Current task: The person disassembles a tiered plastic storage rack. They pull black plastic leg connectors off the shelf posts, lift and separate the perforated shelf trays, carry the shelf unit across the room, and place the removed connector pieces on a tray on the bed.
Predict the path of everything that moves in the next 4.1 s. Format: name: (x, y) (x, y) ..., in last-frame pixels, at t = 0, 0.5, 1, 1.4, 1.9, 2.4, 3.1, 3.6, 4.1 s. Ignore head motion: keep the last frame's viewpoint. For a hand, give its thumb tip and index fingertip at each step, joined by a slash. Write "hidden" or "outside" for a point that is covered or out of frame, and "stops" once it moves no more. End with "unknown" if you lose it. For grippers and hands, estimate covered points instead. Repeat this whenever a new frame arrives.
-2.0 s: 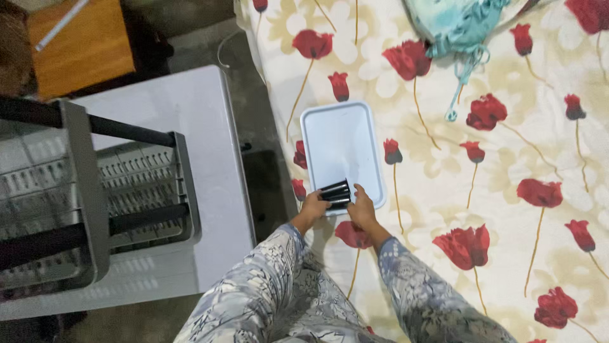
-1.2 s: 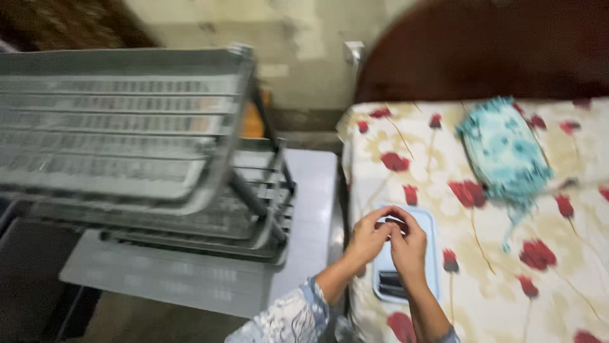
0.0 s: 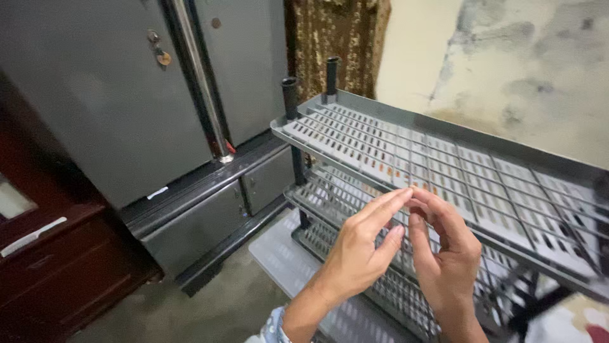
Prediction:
black plastic leg connector: (290, 98) (290, 98) (290, 98) (293, 110) (301, 111) (302, 111) (300, 111) (315, 109) (356, 151)
left hand: (400, 232)/(408, 191) (332, 166)/(334, 133) (294, 144)/(295, 122) (291, 145)/(295, 134) (294, 146)/(297, 135) (297, 150)/(301, 138) (296, 150)/(300, 138) (294, 149)/(300, 139) (310, 167)/(317, 138)
right hand: (413, 219)/(417, 194) (339, 160)/(342, 135) (297, 132)/(301, 112) (286, 116)/(298, 107) (282, 118)/(299, 119) (283, 116)/(296, 122) (281, 109)/(293, 112) (300, 107)/(309, 108) (343, 146)/(361, 137)

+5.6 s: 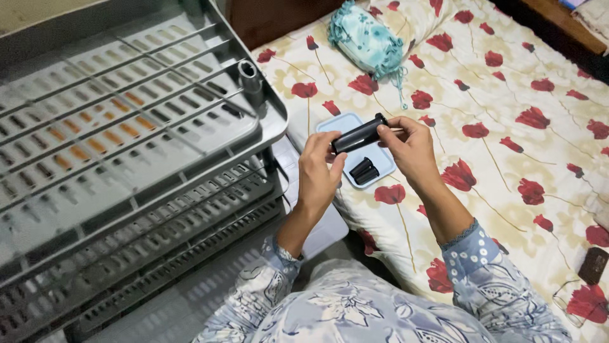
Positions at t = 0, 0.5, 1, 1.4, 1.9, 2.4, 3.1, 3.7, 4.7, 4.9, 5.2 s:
black plastic leg connector: (359, 135) (370, 120) (371, 135) (362, 149) (359, 155) (360, 154) hidden hidden hidden hidden hidden
left hand: (344, 155)/(339, 133) (354, 134)/(350, 132) (359, 147)/(358, 145) (358, 161)/(353, 158) (362, 165)/(353, 162) (362, 164)/(349, 162) (379, 111)/(371, 97) (382, 120)/(371, 80) outside outside outside
right hand: (380, 128)/(379, 129) (387, 115)/(388, 118) (384, 127)/(383, 127) (377, 143)/(371, 140) (375, 155)/(366, 146) (376, 154)/(370, 144) (382, 108)/(373, 99) (382, 107)/(365, 84) outside outside outside

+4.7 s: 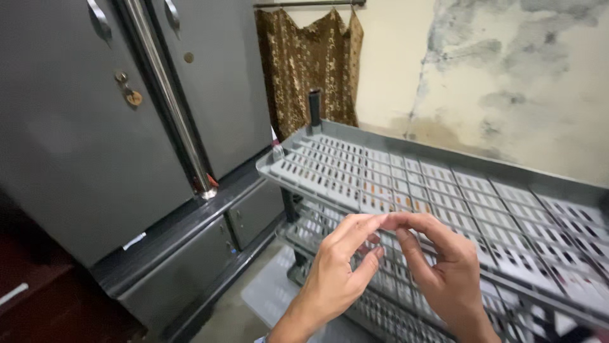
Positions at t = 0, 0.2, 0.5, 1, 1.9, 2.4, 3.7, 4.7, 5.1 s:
black plastic leg connector: (315, 108) (315, 108) (315, 108) (315, 108) (325, 113) (332, 115) (332, 113) (332, 116) (353, 133)
left hand: (378, 253)/(384, 216) (353, 220)/(354, 185) (328, 188)/(331, 160) (299, 165)/(303, 145) (319, 169)/(320, 165) (321, 171)/(322, 166) (325, 172)/(320, 170) (326, 172)/(319, 166) (319, 159)/(322, 147)
right hand: (399, 233)/(394, 219) (368, 205)/(365, 189) (347, 189)/(343, 169) (321, 158)/(317, 142) (307, 116)/(323, 118) (315, 116)/(331, 120) (314, 112)/(328, 118) (313, 111)/(325, 120) (339, 120)/(354, 119)

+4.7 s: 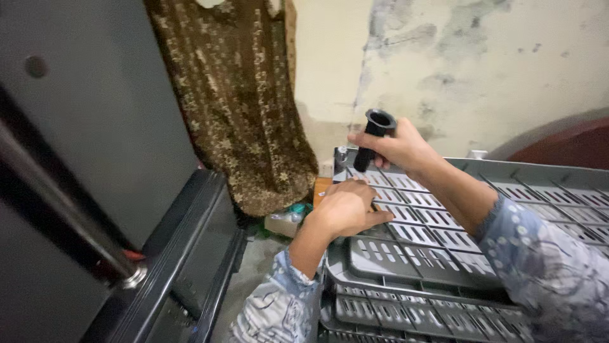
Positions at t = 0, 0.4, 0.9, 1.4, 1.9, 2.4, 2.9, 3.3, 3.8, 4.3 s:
black plastic leg connector: (372, 140) (442, 166) outside outside outside outside outside outside outside outside
left hand: (391, 217)/(363, 206) (414, 211)/(389, 187) (605, 302)/(597, 257) outside outside outside outside outside outside outside
right hand: (351, 138)/(363, 146) (427, 153)/(430, 145) outside outside outside outside outside outside outside outside

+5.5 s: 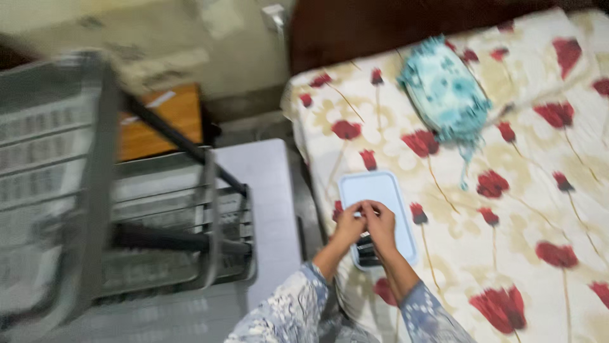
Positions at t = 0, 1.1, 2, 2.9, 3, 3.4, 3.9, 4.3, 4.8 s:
grey perforated shelf tray: (48, 181) (48, 181) outside outside outside outside outside outside outside
left hand: (366, 215)/(368, 202) outside (71, 296)/(16, 239) (44, 301)/outside (41, 304)/outside outside (122, 152)/(95, 151) (82, 136)/(82, 145) (88, 143)/(89, 153)
right hand: (366, 203)/(363, 203) (105, 315)/(101, 290) (116, 236)/(117, 213) (108, 245)/(106, 216) (113, 239)/(111, 214) (153, 208)/(143, 186) (140, 133)/(138, 112) (113, 141)/(109, 124) (92, 136)/(89, 131)

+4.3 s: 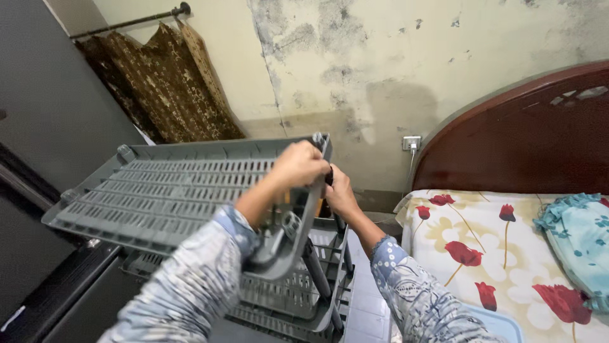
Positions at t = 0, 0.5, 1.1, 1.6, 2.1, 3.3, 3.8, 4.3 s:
grey perforated shelf tray: (195, 198) (204, 194) (202, 197) (203, 181) (203, 181) (169, 176) (168, 170) (156, 168)
left hand: (327, 168)/(318, 173) (326, 173)/(319, 179) (324, 177)/(307, 178) (230, 238)/(223, 227) (123, 281)/(121, 258) (29, 216)/(31, 205) (77, 192)/(83, 179) (76, 185)/(78, 177)
right hand: (319, 180)/(321, 170) (317, 173)/(317, 170) (323, 191)/(331, 175) (250, 220)/(254, 207) (186, 236)/(200, 219) (41, 215)/(39, 187) (70, 197)/(67, 167) (73, 186)/(72, 163)

